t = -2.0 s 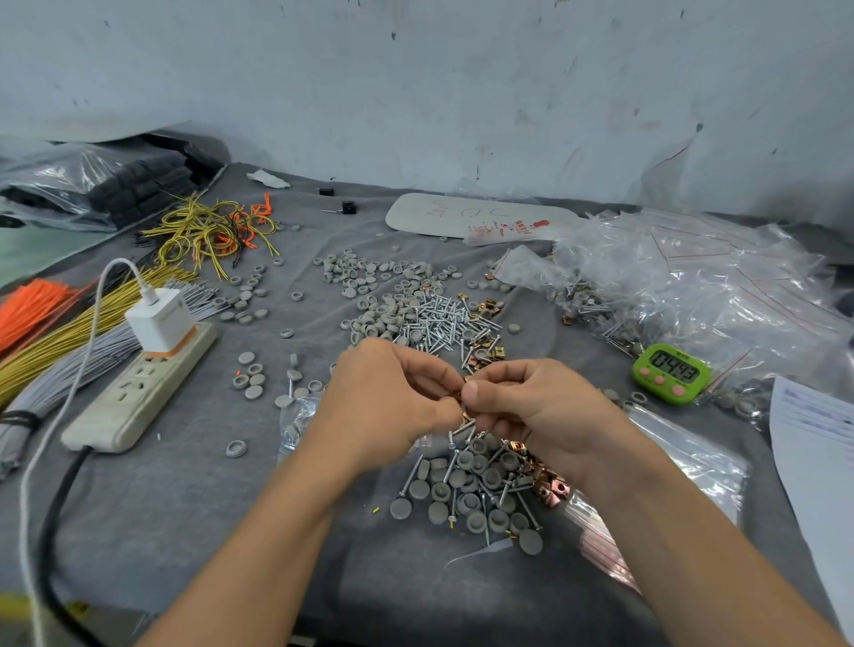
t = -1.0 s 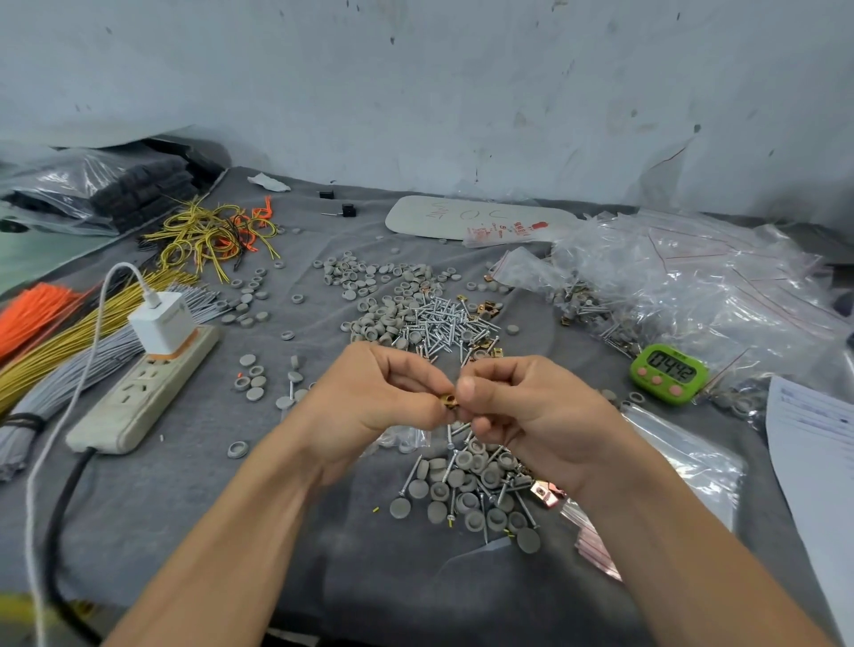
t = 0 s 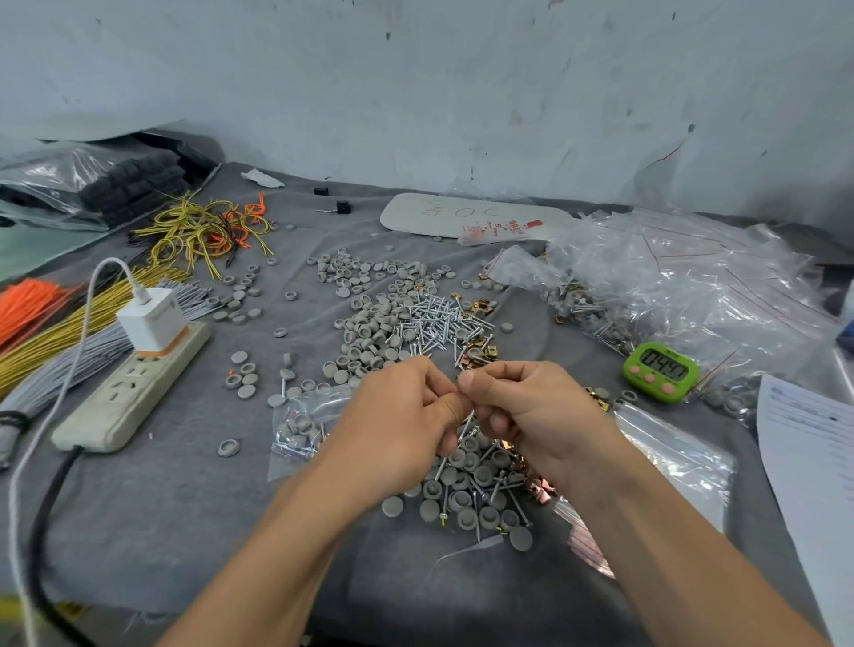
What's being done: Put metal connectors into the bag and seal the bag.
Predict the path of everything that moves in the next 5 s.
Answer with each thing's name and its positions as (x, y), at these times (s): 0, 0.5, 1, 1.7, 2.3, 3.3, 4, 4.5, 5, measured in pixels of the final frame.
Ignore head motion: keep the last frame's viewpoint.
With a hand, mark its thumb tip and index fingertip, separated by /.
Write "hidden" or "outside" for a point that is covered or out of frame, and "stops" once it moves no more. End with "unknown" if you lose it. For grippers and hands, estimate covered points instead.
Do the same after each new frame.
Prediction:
small clear zip bag with screws and caps: (310, 427) (310, 427) (310, 427) (310, 427) (310, 427) (310, 427) (310, 427) (409, 406) (407, 384)
brass metal connector: hidden hidden hidden hidden hidden (505, 371) (485, 375) hidden hidden
left hand: (467, 389)/(452, 404) (463, 399)/(465, 411) (495, 395)/(492, 429) (513, 404)/(495, 445) (496, 382)/(488, 423) (487, 363)/(471, 405) (483, 387)/(484, 380) (411, 461)/(424, 332) (422, 412)/(432, 366)
right hand: (452, 385)/(464, 393) (448, 377)/(464, 424) (479, 394)/(505, 402) (484, 398)/(518, 416) (484, 374)/(480, 393) (506, 384)/(501, 379) (486, 374)/(476, 381) (485, 379)/(481, 376) (402, 376)/(394, 364)

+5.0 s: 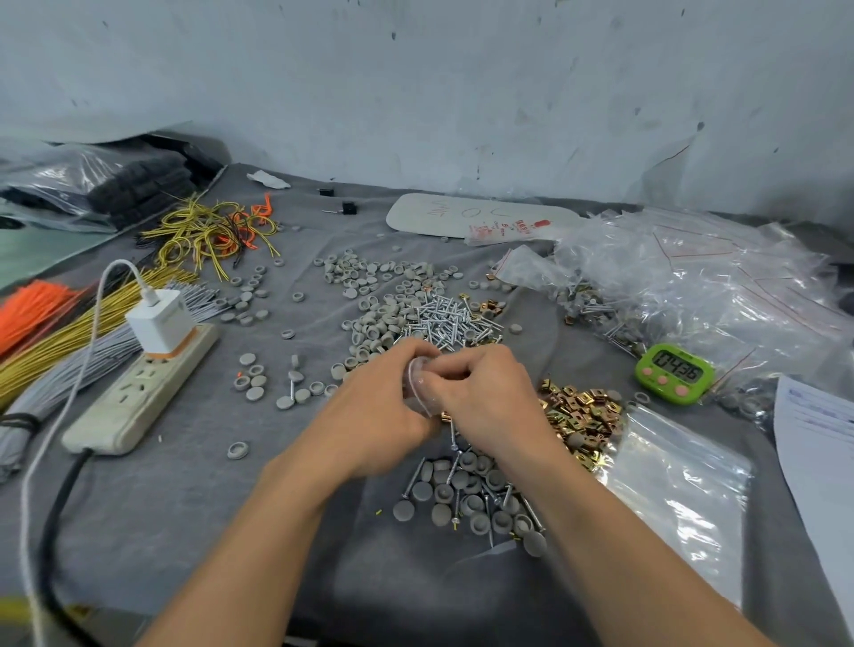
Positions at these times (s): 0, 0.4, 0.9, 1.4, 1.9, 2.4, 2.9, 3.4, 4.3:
small clear zip bag with screws and caps: (418, 387) (348, 315) (422, 361) (423, 365) (423, 367) (439, 375) (440, 376) (438, 359) (448, 367)
brass metal connector: hidden hidden hidden hidden hidden (477, 362) (456, 364) hidden hidden
left hand: (433, 415)/(443, 368) (380, 322)/(345, 272) (430, 387)/(427, 318) (430, 391)/(426, 319) (427, 397)/(427, 322) (447, 396)/(440, 326) (457, 400)/(445, 327) (447, 372)/(439, 324) (460, 387)/(450, 329)
right hand: (412, 378)/(404, 367) (506, 381)/(486, 384) (481, 397)/(478, 404) (514, 378)/(508, 384) (491, 405)/(481, 408) (477, 379)/(471, 349) (446, 380)/(456, 373) (512, 381)/(497, 374) (519, 358)/(536, 390)

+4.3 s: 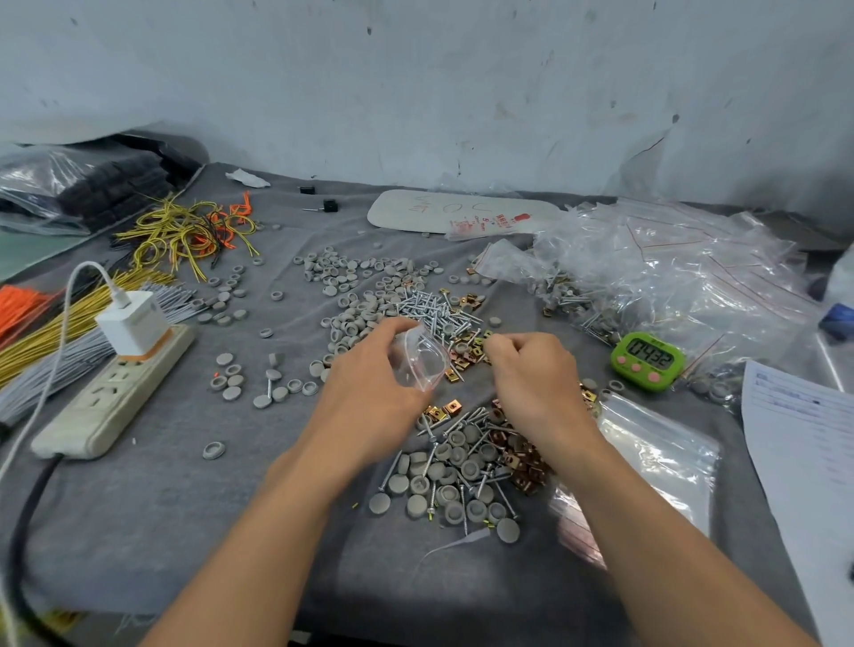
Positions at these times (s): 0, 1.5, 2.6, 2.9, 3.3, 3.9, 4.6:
small clear zip bag with screws and caps: (419, 360) (430, 371) (337, 308) (407, 369) (411, 370) (425, 376) (420, 374)
left hand: (436, 380)/(424, 323) (449, 387)/(431, 325) (360, 332)/(326, 258) (404, 393)/(391, 313) (409, 395)/(398, 317) (429, 399)/(417, 320) (412, 404)/(441, 345)
right hand: (493, 350)/(509, 381) (453, 357)/(439, 345) (531, 413)/(505, 412) (507, 416)/(496, 406) (517, 391)/(494, 395) (458, 375)/(451, 372) (490, 374)/(479, 380)

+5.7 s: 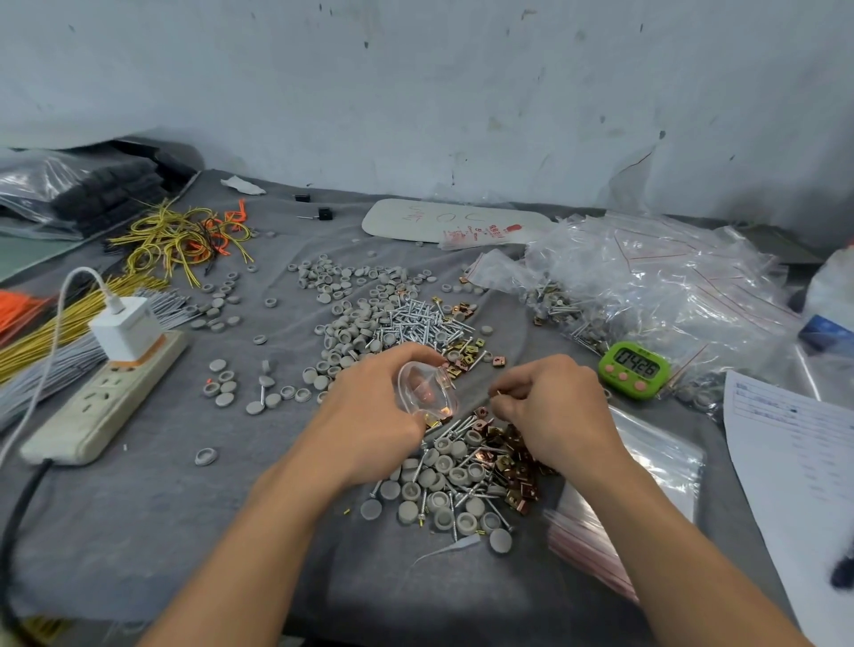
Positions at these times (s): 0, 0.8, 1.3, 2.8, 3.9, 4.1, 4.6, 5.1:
small clear zip bag with screws and caps: (427, 394) (426, 391) (427, 394) (424, 392) (388, 356) (373, 344) (397, 359) (403, 363)
left hand: (411, 421)/(450, 363) (412, 416)/(449, 361) (415, 418)/(452, 362) (408, 418)/(445, 361) (400, 387)/(408, 333) (387, 377)/(394, 311) (401, 389)/(414, 327) (403, 396)/(424, 330)
right hand: (491, 397)/(488, 396) (534, 397)/(516, 377) (535, 415)/(506, 404) (499, 399)/(504, 406) (512, 395)/(492, 392) (510, 413)/(495, 406) (525, 396)/(507, 392) (512, 395)/(507, 388)

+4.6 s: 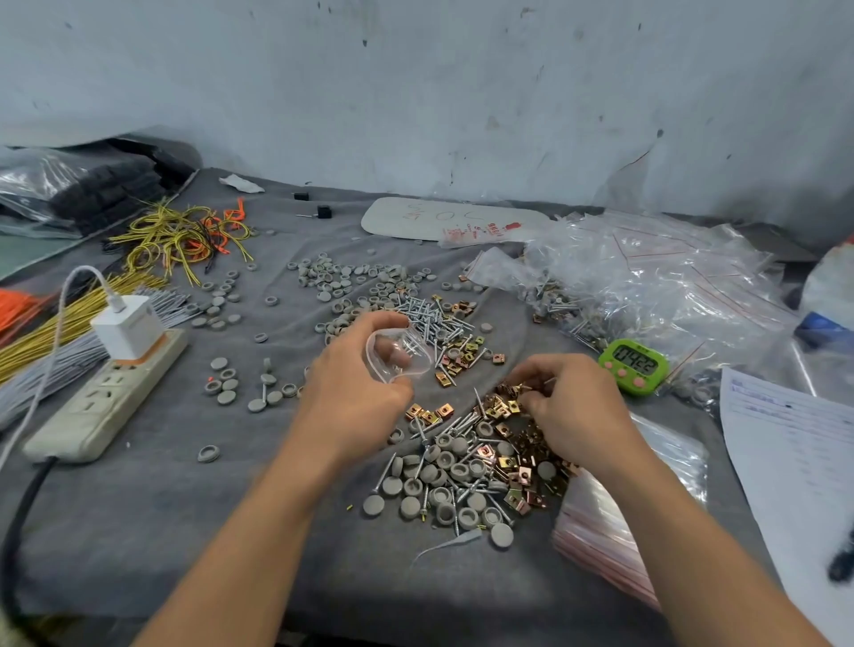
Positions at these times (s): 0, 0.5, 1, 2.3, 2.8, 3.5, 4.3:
left hand: (402, 386)/(416, 324) (405, 393)/(425, 328) (397, 394)/(418, 324) (400, 397)/(421, 325) (397, 396)/(419, 325) (393, 394)/(415, 326) (385, 401)/(407, 315)
right hand: (525, 392)/(507, 389) (513, 391)/(508, 384) (519, 387)/(509, 374) (511, 395)/(515, 391) (519, 392)/(508, 391) (529, 391)/(518, 384) (459, 345)/(431, 314)

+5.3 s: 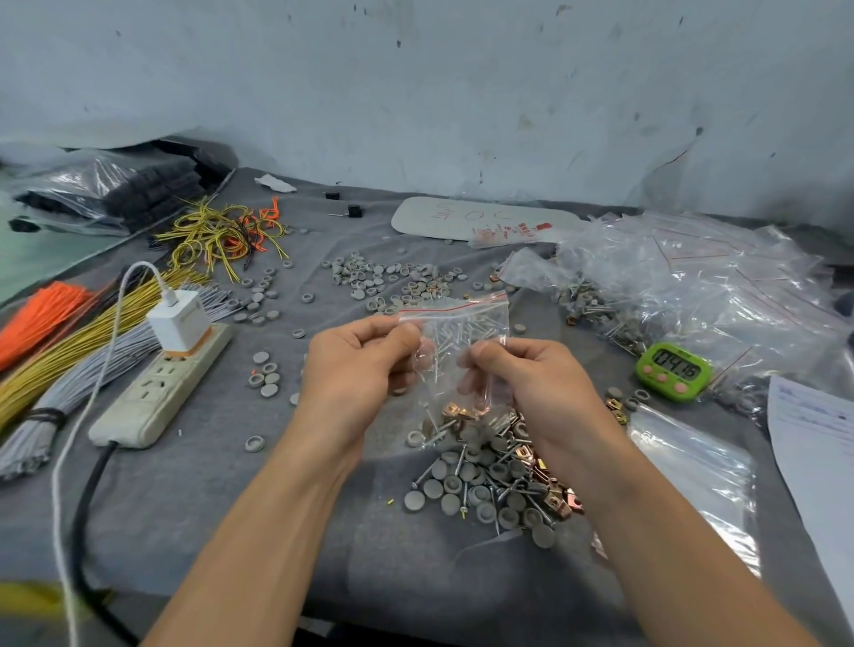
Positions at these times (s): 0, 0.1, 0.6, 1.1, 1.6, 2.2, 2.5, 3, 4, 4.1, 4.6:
small clear zip bag with screws and caps: (456, 367) (464, 363) (473, 346) (466, 337) (450, 386) (456, 394) (461, 399) (463, 403) (462, 401) (460, 401) (466, 396)
left hand: (415, 331)/(420, 330) (453, 359)/(445, 345) (449, 403)/(450, 407) (436, 397)/(443, 369) (416, 343)/(423, 339) (425, 336)/(427, 343) (427, 339)/(427, 347) (454, 349)/(454, 347) (444, 343)/(451, 354) (435, 342)/(445, 357) (418, 338)/(430, 349)
right hand: (470, 347)/(457, 366) (478, 340)/(462, 356) (466, 386)/(456, 378) (483, 361)/(470, 361) (479, 341)/(473, 341) (487, 333)/(482, 339) (492, 338)/(494, 349) (471, 344)/(476, 352) (487, 344)/(483, 346) (496, 344)/(484, 348) (504, 340)/(491, 347)

